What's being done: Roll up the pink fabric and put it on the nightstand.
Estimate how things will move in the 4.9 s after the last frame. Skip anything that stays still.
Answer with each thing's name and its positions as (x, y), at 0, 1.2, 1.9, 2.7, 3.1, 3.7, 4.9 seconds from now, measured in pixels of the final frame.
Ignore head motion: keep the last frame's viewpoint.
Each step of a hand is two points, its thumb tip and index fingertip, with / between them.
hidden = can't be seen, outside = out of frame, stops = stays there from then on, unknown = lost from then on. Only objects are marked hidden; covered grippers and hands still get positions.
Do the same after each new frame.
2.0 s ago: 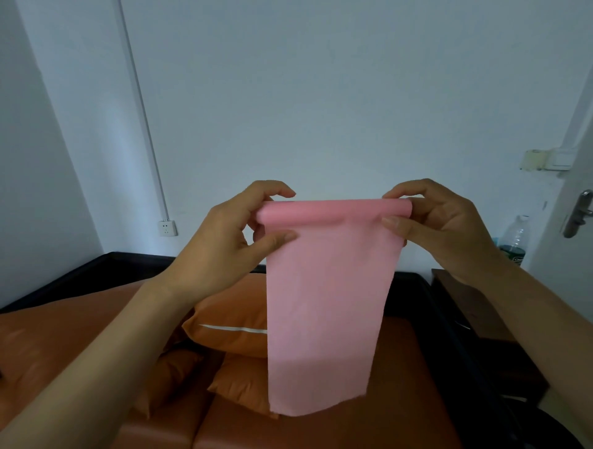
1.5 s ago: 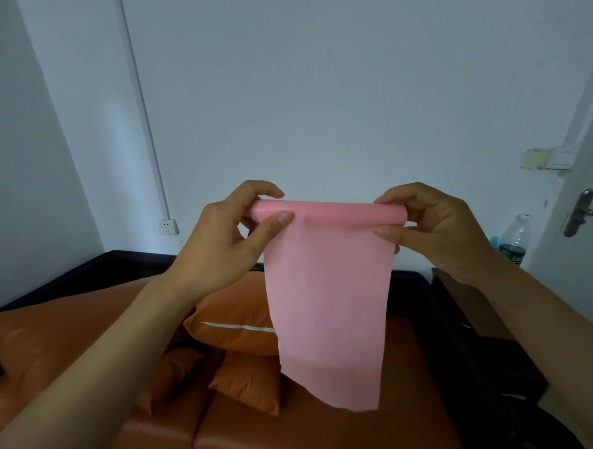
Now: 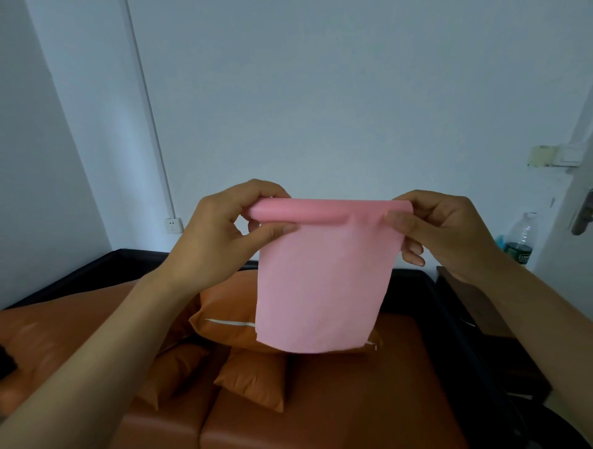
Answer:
pink fabric: (324, 267) (331, 268) (332, 267) (338, 243) (340, 248) (340, 236) (337, 244)
left hand: (296, 224)/(292, 201) (286, 222)/(283, 188) (290, 218)/(289, 201) (291, 213)/(294, 204) (295, 217)/(292, 201) (300, 220)/(297, 209) (302, 235)/(297, 214)
right hand: (395, 212)/(382, 215) (393, 217)/(388, 191) (399, 218)/(389, 192) (385, 224)/(388, 196) (387, 219)/(384, 196) (384, 230)/(380, 201) (385, 234)/(377, 221)

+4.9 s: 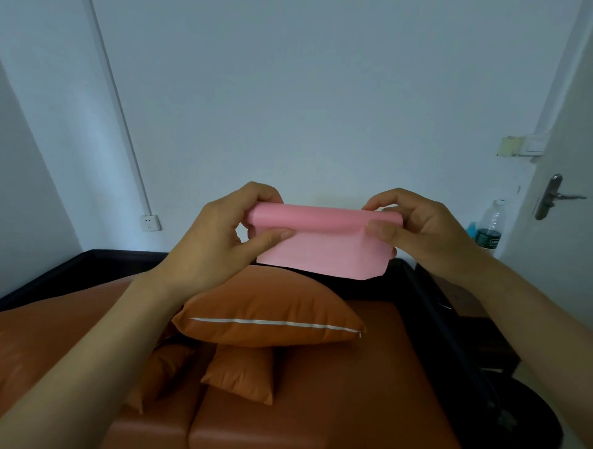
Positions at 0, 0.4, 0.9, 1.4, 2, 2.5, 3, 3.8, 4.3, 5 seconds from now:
pink fabric: (325, 237) (322, 228) (287, 226) (255, 227) (270, 237) (398, 235) (487, 241) (469, 231) (464, 235) (451, 250)
left hand: (290, 229)/(283, 207) (280, 227)/(279, 211) (253, 235)/(249, 215) (220, 234)/(223, 216) (240, 245)/(243, 218) (368, 241)/(367, 227) (447, 242)/(459, 229) (447, 235)/(454, 226) (457, 237)/(453, 233) (441, 259)/(440, 255)
right hand: (373, 225)/(364, 212) (359, 243)/(358, 212) (327, 212)/(327, 221) (295, 234)/(296, 219) (308, 251)/(303, 227) (427, 248)/(421, 230) (502, 256)/(501, 236) (478, 237)/(480, 230) (472, 241)/(465, 233) (456, 251)/(453, 248)

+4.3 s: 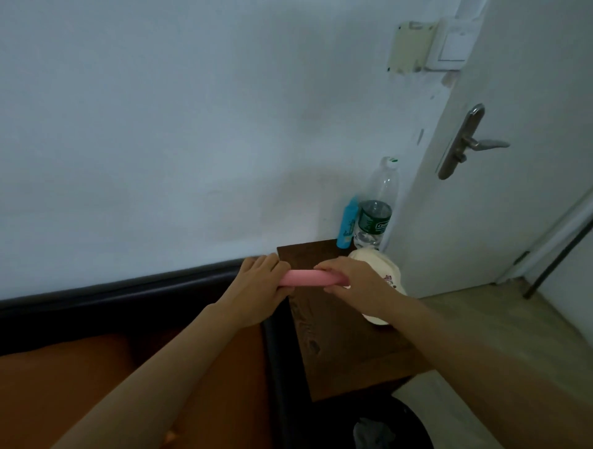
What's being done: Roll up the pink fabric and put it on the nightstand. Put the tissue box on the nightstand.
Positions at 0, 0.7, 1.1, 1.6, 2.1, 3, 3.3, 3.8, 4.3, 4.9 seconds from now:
pink fabric: (309, 278) (318, 252) (314, 247) (313, 243) stops
left hand: (294, 285)/(292, 269) (306, 264)/(305, 256) (301, 253)/(302, 249) (306, 245)/(304, 245) (303, 248)/(304, 245) (295, 271)/(295, 255) (302, 265)/(298, 247) (252, 298)/(248, 269) (134, 390)/(120, 342) outside
right hand: (325, 289)/(315, 266) (326, 252)/(323, 244) (325, 244)/(320, 238) (325, 254)/(323, 243) (326, 253)/(323, 241) (323, 250)/(320, 242) (317, 254)/(313, 243) (270, 293)/(268, 275) (184, 381)/(179, 351) outside

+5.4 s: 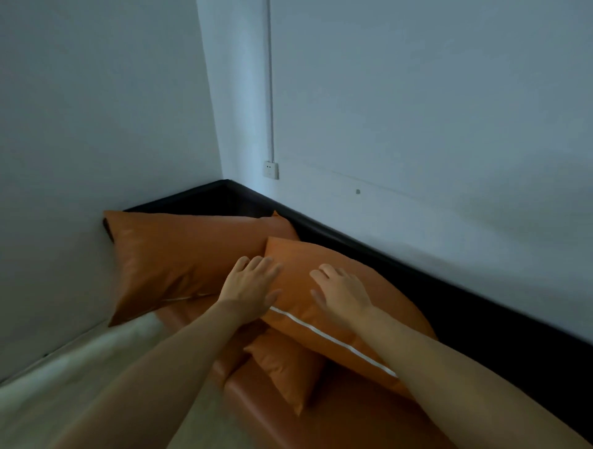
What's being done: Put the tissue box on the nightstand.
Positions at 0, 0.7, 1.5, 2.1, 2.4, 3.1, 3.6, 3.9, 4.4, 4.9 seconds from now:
blue and white tissue pack: hidden hidden (325, 273) (325, 273) (329, 273) (334, 258) (323, 238) (311, 250) (290, 251) (297, 263)
left hand: (283, 287)/(285, 257) (269, 226)/(271, 208) (295, 221)/(300, 211) (320, 253)/(327, 246) (321, 273)/(328, 269) (324, 256)/(333, 247) (311, 242)/(337, 228) (295, 252)/(321, 239) (283, 259)/(300, 237) (285, 268)/(306, 245)
right hand: (312, 285)/(310, 267) (283, 228)/(284, 219) (308, 230)/(310, 222) (331, 253)/(333, 246) (331, 273)/(331, 267) (343, 262)/(339, 258) (337, 241)/(331, 229) (325, 252)/(321, 245) (286, 260)/(297, 245) (298, 277)/(304, 260)

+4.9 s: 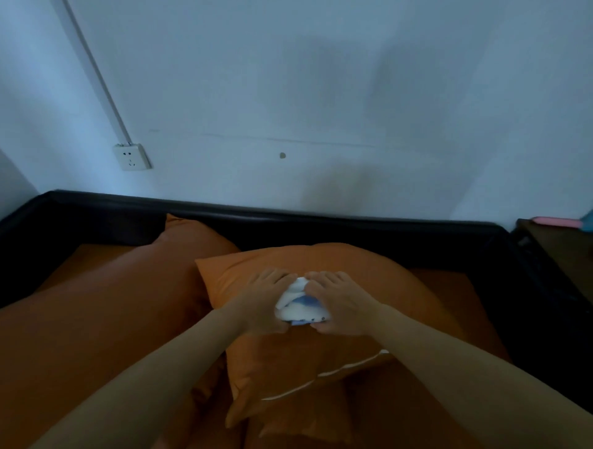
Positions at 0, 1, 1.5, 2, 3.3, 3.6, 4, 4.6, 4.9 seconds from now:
blue and white tissue pack: (302, 304) (543, 299) outside outside (572, 231) (575, 230) (574, 229) (579, 231) (579, 231)
left hand: (294, 322)/(300, 271) (541, 323)/(542, 272) outside outside (568, 235)/(565, 221) (574, 233)/(567, 220) (571, 232)/(565, 221) outside/(591, 216) outside
right hand: (313, 322)/(306, 292) (556, 332)/(553, 312) outside outside (580, 238)/(576, 234) (578, 240)/(583, 227) (584, 234)/(572, 228) outside outside

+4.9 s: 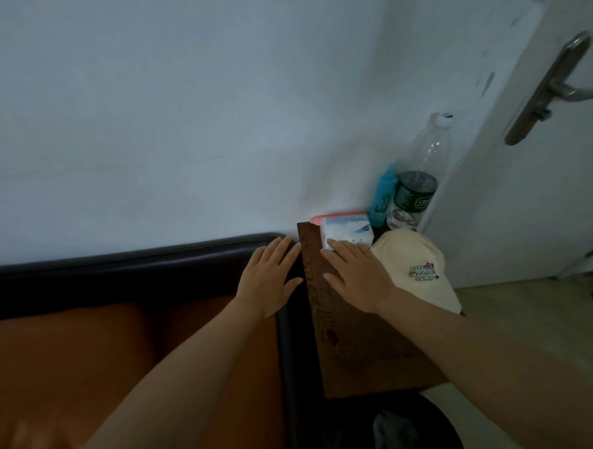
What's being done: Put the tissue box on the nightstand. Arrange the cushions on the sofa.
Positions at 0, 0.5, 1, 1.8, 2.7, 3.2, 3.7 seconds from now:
large orange cushion with white zipper: (69, 370) (69, 370) (69, 370) (69, 370) (30, 436) (39, 391) (47, 349)
left hand: (304, 274)/(298, 239) (164, 379)/(153, 319) outside outside outside unknown
right hand: (326, 273)/(327, 254) (217, 369)/(214, 328) outside outside outside unknown

